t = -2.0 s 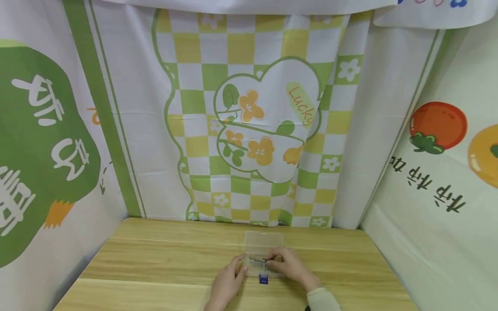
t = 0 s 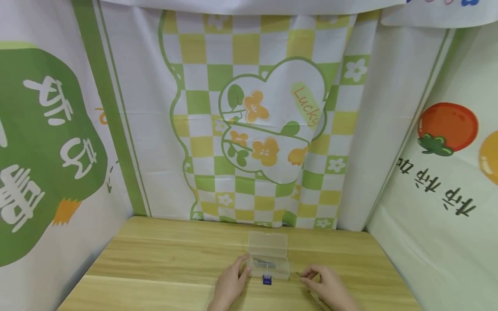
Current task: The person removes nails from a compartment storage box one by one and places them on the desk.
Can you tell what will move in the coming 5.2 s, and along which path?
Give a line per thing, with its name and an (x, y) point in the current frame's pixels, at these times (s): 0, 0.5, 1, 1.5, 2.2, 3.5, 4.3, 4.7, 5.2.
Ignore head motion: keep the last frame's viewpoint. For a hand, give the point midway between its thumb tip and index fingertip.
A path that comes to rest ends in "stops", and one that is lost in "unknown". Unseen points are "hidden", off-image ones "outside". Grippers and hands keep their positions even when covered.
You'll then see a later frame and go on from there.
thin dark metal nail: (300, 276) (313, 282) (316, 287) (318, 292) (319, 297) stops
right hand: (303, 277) (315, 284) (320, 289) (322, 292) (321, 297) (322, 298) (322, 297) (323, 297) (322, 289)

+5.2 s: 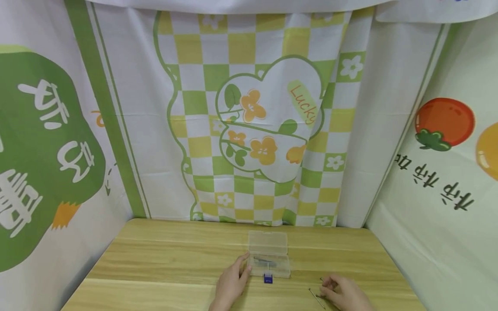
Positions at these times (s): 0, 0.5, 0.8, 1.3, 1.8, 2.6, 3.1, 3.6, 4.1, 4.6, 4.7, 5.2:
right hand: (323, 287) (314, 277) (306, 273) (293, 264) (282, 261) (274, 258) (271, 259) stops

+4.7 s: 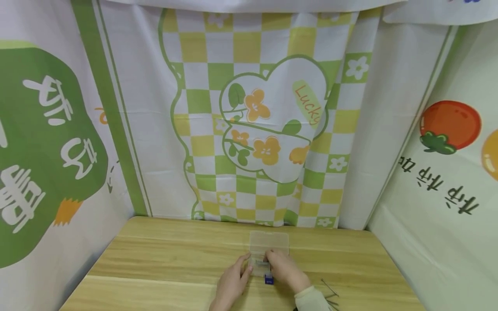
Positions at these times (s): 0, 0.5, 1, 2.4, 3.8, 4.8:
thin dark metal nail: hidden (263, 261) (263, 261) (263, 261) (277, 261) (306, 281)
right hand: (272, 263) (272, 263) (272, 262) (272, 263) (285, 263) (307, 281)

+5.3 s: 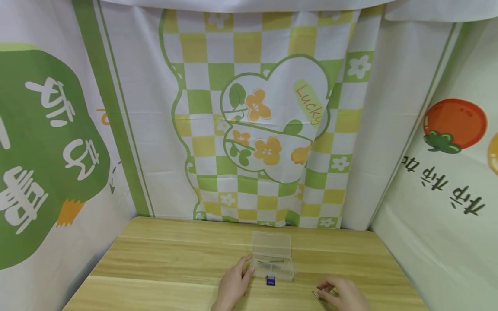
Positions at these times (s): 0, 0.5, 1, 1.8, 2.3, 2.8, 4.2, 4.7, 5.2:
thin dark metal nail: (318, 289) (323, 294) (323, 296) (323, 299) (322, 300) (322, 300) hidden hidden hidden
right hand: (318, 288) (321, 294) (322, 296) (323, 299) (323, 300) (323, 299) (302, 274) (285, 265) (278, 261)

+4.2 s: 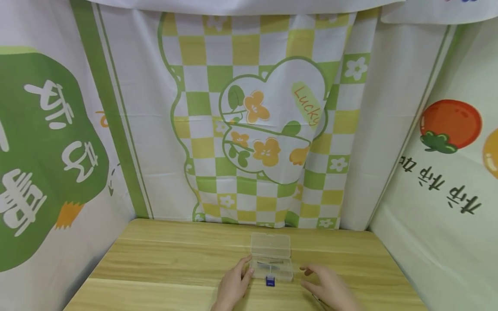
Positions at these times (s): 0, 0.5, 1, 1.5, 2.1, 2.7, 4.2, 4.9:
right hand: (302, 274) (285, 266) (278, 262) stops

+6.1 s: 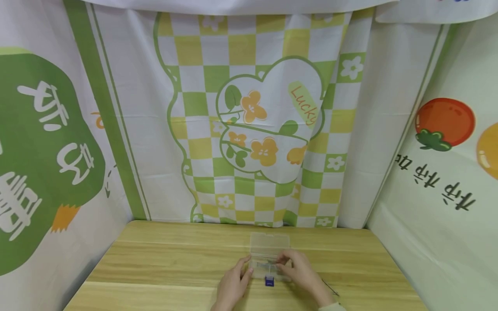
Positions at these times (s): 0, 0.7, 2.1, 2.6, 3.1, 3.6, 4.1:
thin dark metal nail: (273, 263) (298, 281) (314, 292) (319, 297) stops
right hand: (279, 263) (302, 282) (319, 293) (322, 298) stops

